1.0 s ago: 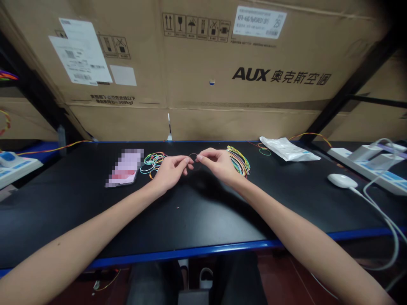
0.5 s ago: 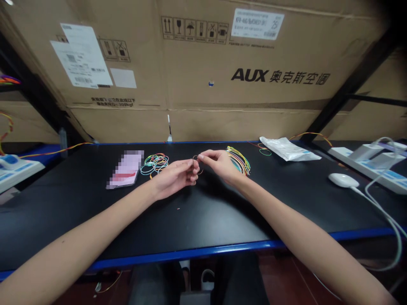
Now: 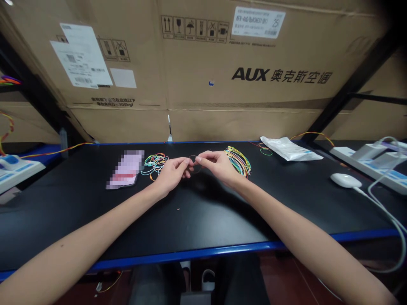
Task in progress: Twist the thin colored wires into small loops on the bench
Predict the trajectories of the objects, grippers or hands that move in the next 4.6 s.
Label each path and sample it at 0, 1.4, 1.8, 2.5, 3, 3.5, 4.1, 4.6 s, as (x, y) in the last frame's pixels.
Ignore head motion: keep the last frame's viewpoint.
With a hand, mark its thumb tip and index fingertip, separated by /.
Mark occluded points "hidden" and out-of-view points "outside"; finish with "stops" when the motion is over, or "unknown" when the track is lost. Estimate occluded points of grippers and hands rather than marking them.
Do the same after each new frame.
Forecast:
thin dark wire loop: (195, 163) (196, 161) (200, 157) (200, 155) (198, 160) (198, 162) (199, 160) (198, 157)
left hand: (193, 160)/(195, 166) (194, 162)/(197, 167) (186, 157)/(186, 152) (176, 150)/(177, 149) (194, 161)/(199, 162) (196, 165)/(200, 168) (198, 165)/(202, 169) (197, 162)/(201, 163)
right hand: (196, 159)/(195, 164) (199, 156)/(196, 159) (201, 153)/(199, 156) (203, 151)/(200, 155) (201, 154)/(198, 158) (199, 155)/(196, 158) (200, 153)/(197, 157) (204, 151)/(201, 155)

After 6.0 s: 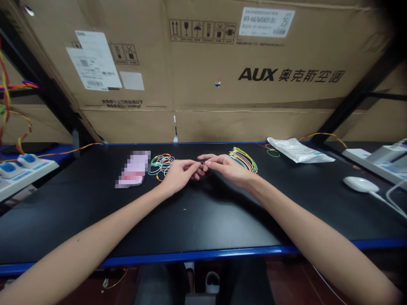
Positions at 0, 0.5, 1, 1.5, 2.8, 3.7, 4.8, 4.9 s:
left hand: (202, 165)/(206, 169) (201, 164)/(204, 168) (204, 174)/(202, 155) (203, 173)/(204, 156) (203, 173)/(204, 157) (204, 175)/(204, 160) (206, 178)/(204, 165) (205, 174)/(204, 162)
right hand: (205, 164)/(204, 174) (207, 164)/(203, 171) (206, 158)/(204, 165) (208, 159)/(206, 167) (207, 156)/(208, 170) (204, 159)/(206, 175) (206, 164)/(206, 175) (207, 160)/(207, 173)

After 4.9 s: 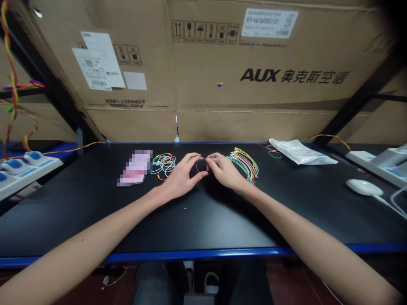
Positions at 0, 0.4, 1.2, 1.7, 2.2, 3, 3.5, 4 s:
left hand: (206, 174)/(205, 162) (203, 166)/(205, 158) (201, 164)/(205, 161) (201, 164)/(205, 163) (206, 174)/(203, 155) stops
right hand: (208, 160)/(208, 173) (210, 153)/(209, 166) (209, 154)/(206, 168) (208, 156)/(206, 170) (207, 156)/(206, 171) (206, 161)/(202, 167) (205, 160)/(203, 165) (207, 168)/(204, 177)

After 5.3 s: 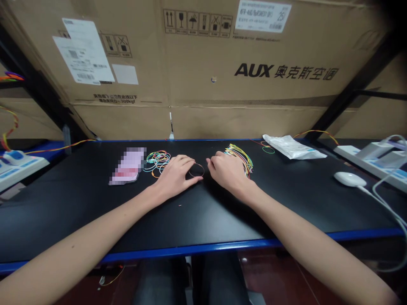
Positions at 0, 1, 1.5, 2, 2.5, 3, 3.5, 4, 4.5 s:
thin dark wire loop: (196, 170) (197, 164) (194, 161) (194, 160) (194, 160) (194, 160) (196, 162) (196, 164) (198, 159)
left hand: (202, 179)/(198, 166) (198, 171)/(200, 156) (199, 169)/(198, 153) (199, 169)/(197, 153) (199, 169)/(197, 154) (199, 169)/(197, 153) (201, 170)/(199, 156) (202, 169)/(200, 160) (201, 167)/(199, 154)
right hand: (208, 160)/(213, 167) (203, 162)/(199, 160) (196, 157)/(193, 167) (195, 158)/(193, 169) (198, 156)/(194, 169) (200, 154)/(196, 163) (200, 155)/(201, 167) (200, 161)/(201, 171) (202, 152)/(200, 165)

